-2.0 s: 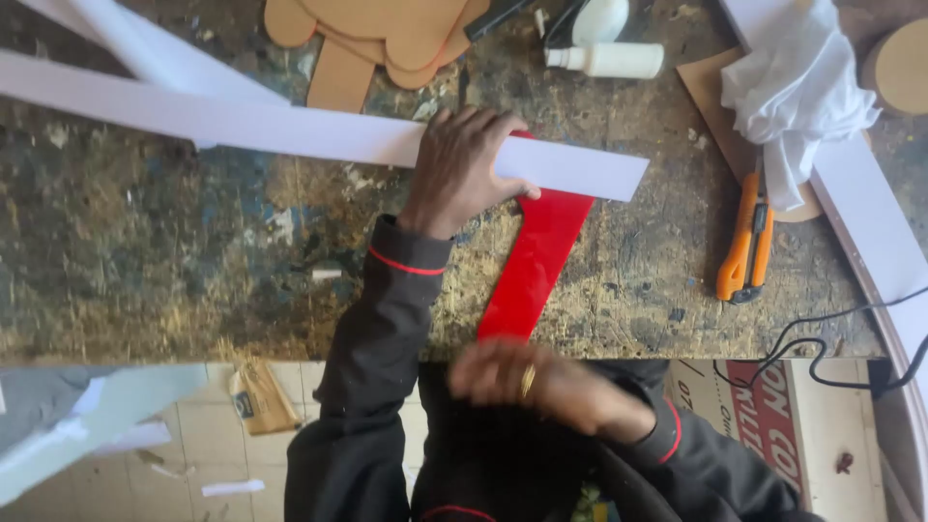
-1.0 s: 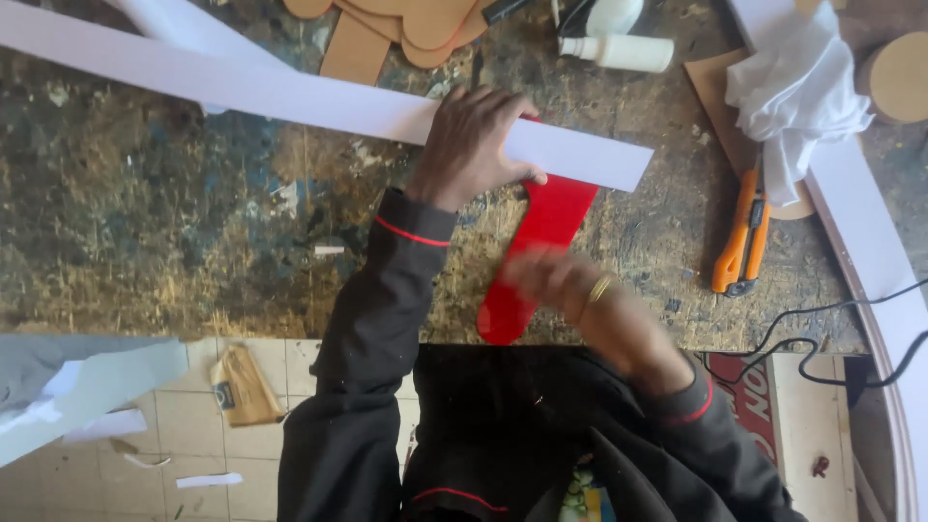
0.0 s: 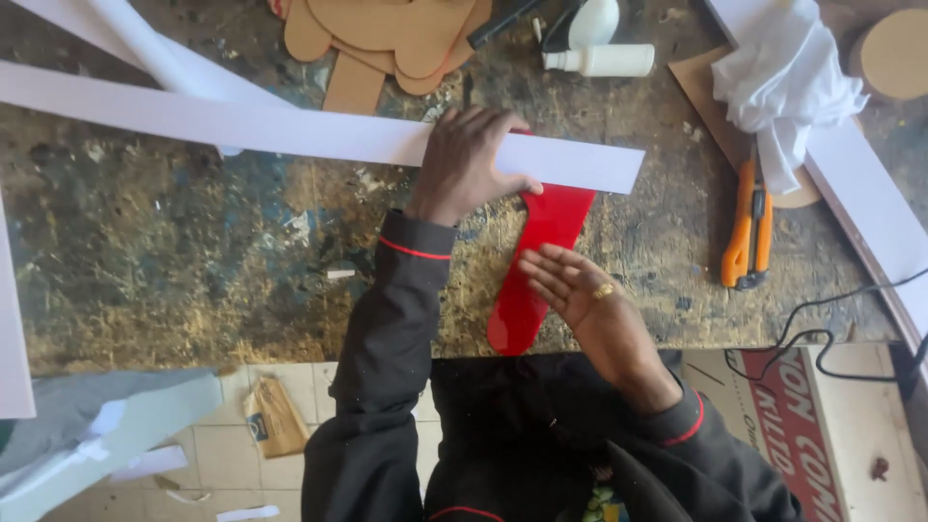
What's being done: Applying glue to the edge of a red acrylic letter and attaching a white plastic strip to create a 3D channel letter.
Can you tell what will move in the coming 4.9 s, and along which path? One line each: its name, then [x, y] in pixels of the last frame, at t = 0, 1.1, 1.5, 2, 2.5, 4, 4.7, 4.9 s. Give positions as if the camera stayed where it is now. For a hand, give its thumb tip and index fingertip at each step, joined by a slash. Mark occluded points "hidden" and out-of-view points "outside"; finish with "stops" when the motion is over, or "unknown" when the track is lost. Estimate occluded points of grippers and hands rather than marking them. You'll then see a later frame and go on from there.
red acrylic letter: [551, 232] [551, 232] [543, 226] [537, 238] [566, 222] [582, 211] stops
long white plastic strip: [316, 133] [288, 135] [288, 128] [286, 140] [277, 155] [301, 217] [331, 202] [338, 193]
left hand: [542, 187]/[521, 129] [449, 158]/[460, 134] [470, 158]/[479, 143] [472, 206]/[496, 190] [479, 234]/[494, 221] [494, 240]/[509, 230] [520, 259]/[539, 249] [531, 243]/[547, 236]
right hand: [572, 271]/[539, 249] [569, 196]/[583, 164] [530, 264]/[552, 201] [522, 303]/[521, 244] [567, 318]/[564, 262] [607, 251]/[622, 216] [626, 268]/[649, 226] [630, 264]/[652, 230]

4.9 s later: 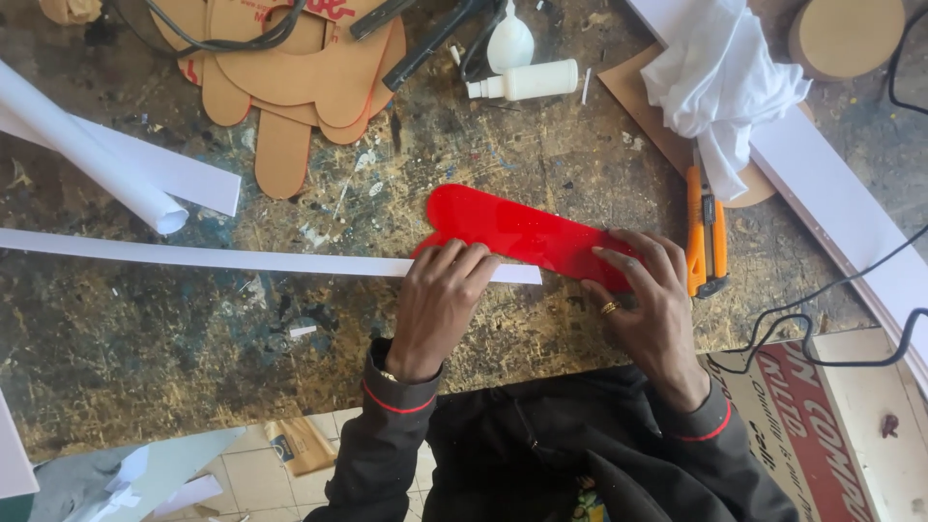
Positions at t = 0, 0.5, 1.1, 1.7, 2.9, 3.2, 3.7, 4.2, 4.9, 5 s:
red acrylic letter: [519, 233] [515, 232] [508, 229] [505, 218] [500, 198] [500, 203] [488, 206] [485, 239] [522, 231] [545, 236]
long white plastic strip: [270, 261] [277, 286] [273, 301] [282, 251] [281, 231] [281, 238] [285, 325] [271, 346] [270, 359] [280, 365]
left hand: [480, 274]/[494, 266] [491, 305]/[502, 298] [496, 332]/[514, 316] [503, 261]/[507, 256] [465, 239]/[482, 230] [467, 241]/[479, 232] [522, 334]/[530, 312] [509, 336]/[518, 328] [505, 363]/[503, 363] [508, 345]/[505, 350]
right hand: [580, 285]/[595, 249] [578, 277]/[592, 249] [578, 275]/[589, 251] [563, 261]/[579, 238] [591, 238]/[616, 181] [589, 235]/[617, 182] [589, 243]/[607, 191] [593, 319]/[581, 285] [535, 295]/[512, 254] [541, 302]/[523, 263]

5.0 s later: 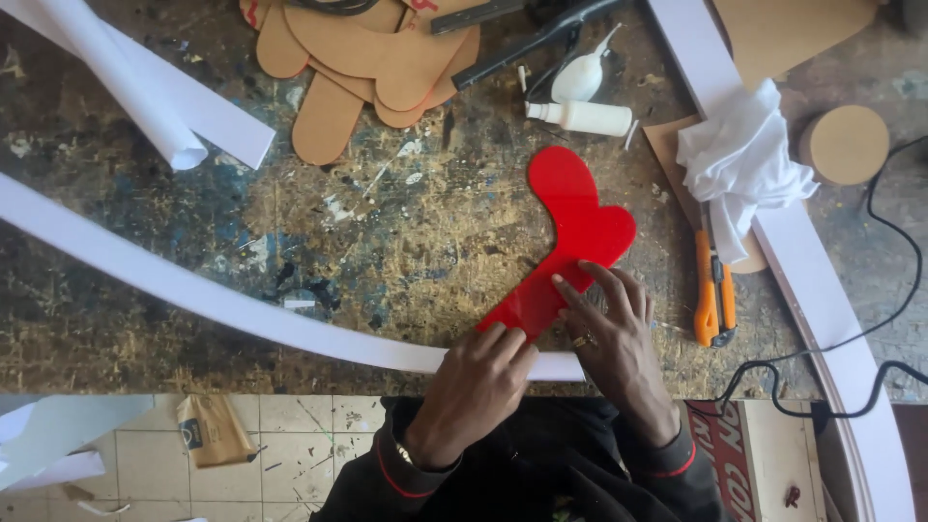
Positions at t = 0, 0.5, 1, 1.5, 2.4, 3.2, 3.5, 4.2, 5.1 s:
red acrylic letter: [571, 258] [569, 242] stops
long white plastic strip: [284, 328] [258, 343] [261, 300] [243, 290] [266, 282] [247, 255] [237, 248] [205, 193] [205, 197]
left hand: [520, 354]/[519, 358] [494, 306]/[499, 301] [473, 284]/[481, 274] [481, 258]/[474, 264] [479, 255]/[481, 242] [471, 241]/[479, 233] [476, 237]/[481, 225] [498, 245]/[470, 228] [498, 242]/[479, 226]
right hand: [559, 319]/[554, 278] [555, 282]/[563, 243] [503, 318]/[570, 250] [507, 314]/[551, 248] [426, 363]/[461, 288] [447, 330]/[466, 285] [433, 335]/[451, 272] [407, 380]/[436, 307] [411, 426]/[421, 321]

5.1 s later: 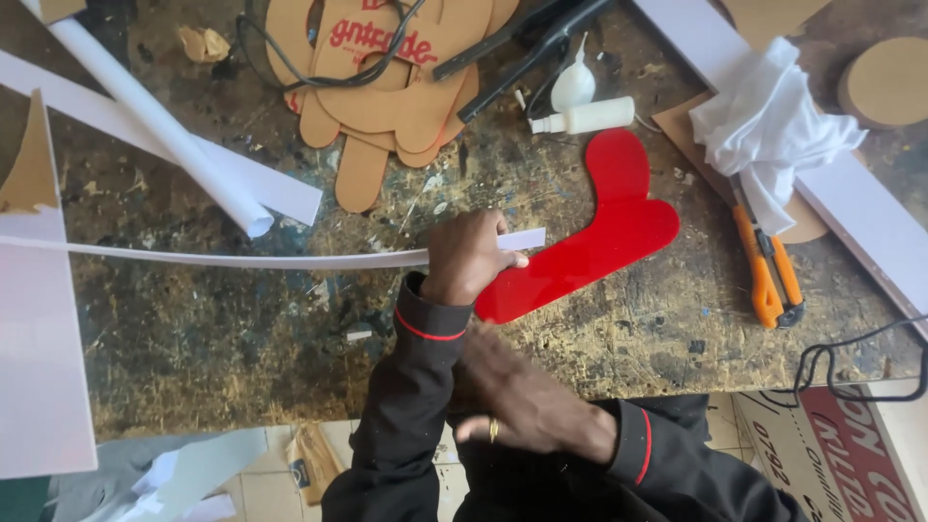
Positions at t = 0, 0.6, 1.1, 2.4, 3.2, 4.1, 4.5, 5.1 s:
long white plastic strip: [273, 262] [292, 261] [283, 263] [325, 342] [330, 340] [334, 350] stops
left hand: [526, 258]/[505, 247] [525, 259]/[503, 247] [525, 257]/[503, 246] [525, 311]/[523, 316] [525, 318]/[521, 319] [506, 323]/[510, 321] [501, 325]/[496, 326] [506, 323]/[502, 322]
right hand: [456, 438]/[457, 341] [477, 427]/[461, 372] [436, 459]/[434, 364] [610, 262]/[617, 243] [601, 269]/[606, 249] [578, 296]/[573, 294] [573, 298]/[573, 293] [568, 298]/[572, 292]

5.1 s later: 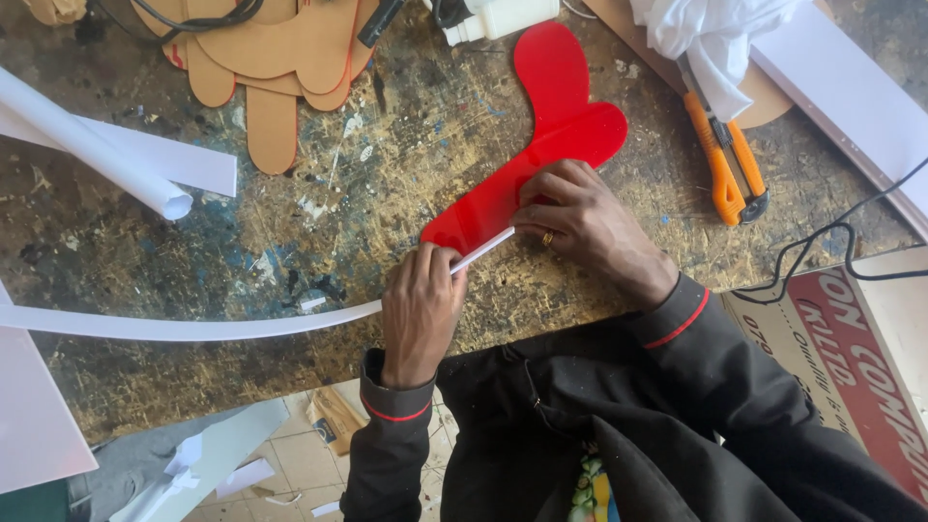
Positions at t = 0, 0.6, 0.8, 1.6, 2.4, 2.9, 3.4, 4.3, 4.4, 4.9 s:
long white plastic strip: [264, 328] [257, 339] [258, 339] [260, 339] [258, 336] [257, 337] [264, 324] [289, 319] stops
white glue bottle with thin nozzle: [480, 3] [480, 3] [480, 3] [480, 3] [480, 3] [480, 3] outside [470, 149] [469, 155] [465, 168]
right hand: [514, 229]/[518, 222] [519, 230]/[522, 223] [519, 231]/[527, 224] [519, 230]/[525, 222] [515, 230]/[519, 220] [526, 64]/[528, 47] outside/[501, 4] [439, 156]/[446, 161] [438, 164]/[444, 166] [432, 174]/[441, 174]

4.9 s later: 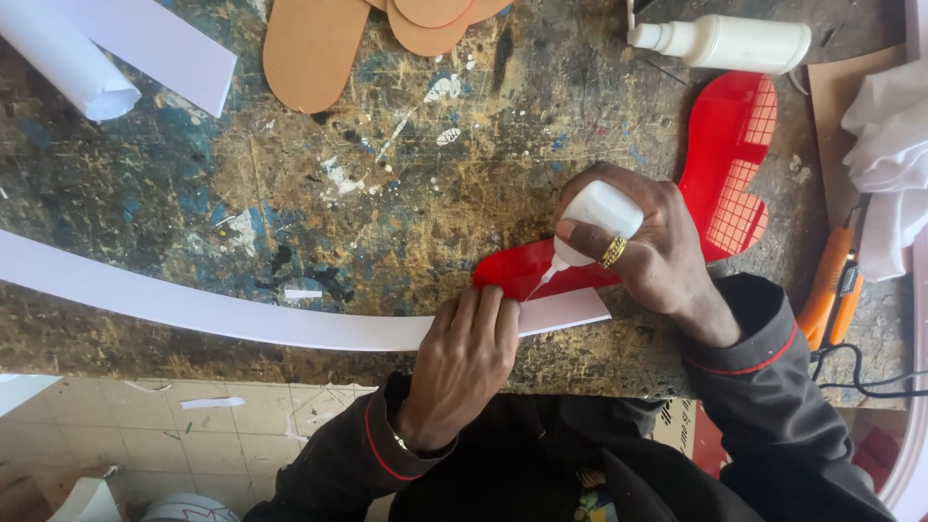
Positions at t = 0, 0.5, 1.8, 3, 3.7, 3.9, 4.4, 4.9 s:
long white plastic strip: [293, 326] [291, 327] [288, 326] [288, 325] [287, 328] [277, 332] [270, 346] [308, 369]
white glue bottle with thin nozzle: [594, 225] [596, 227] [621, 235] [675, 230] [690, 239] [755, 206] [660, 152] [660, 152]
right hand: [560, 227]/[563, 223] [560, 231]/[564, 229] [587, 244]/[584, 231] [638, 240]/[633, 222] [674, 252]/[667, 222] [767, 225]/[780, 171] [705, 256]/[707, 240] [615, 322]/[617, 304]

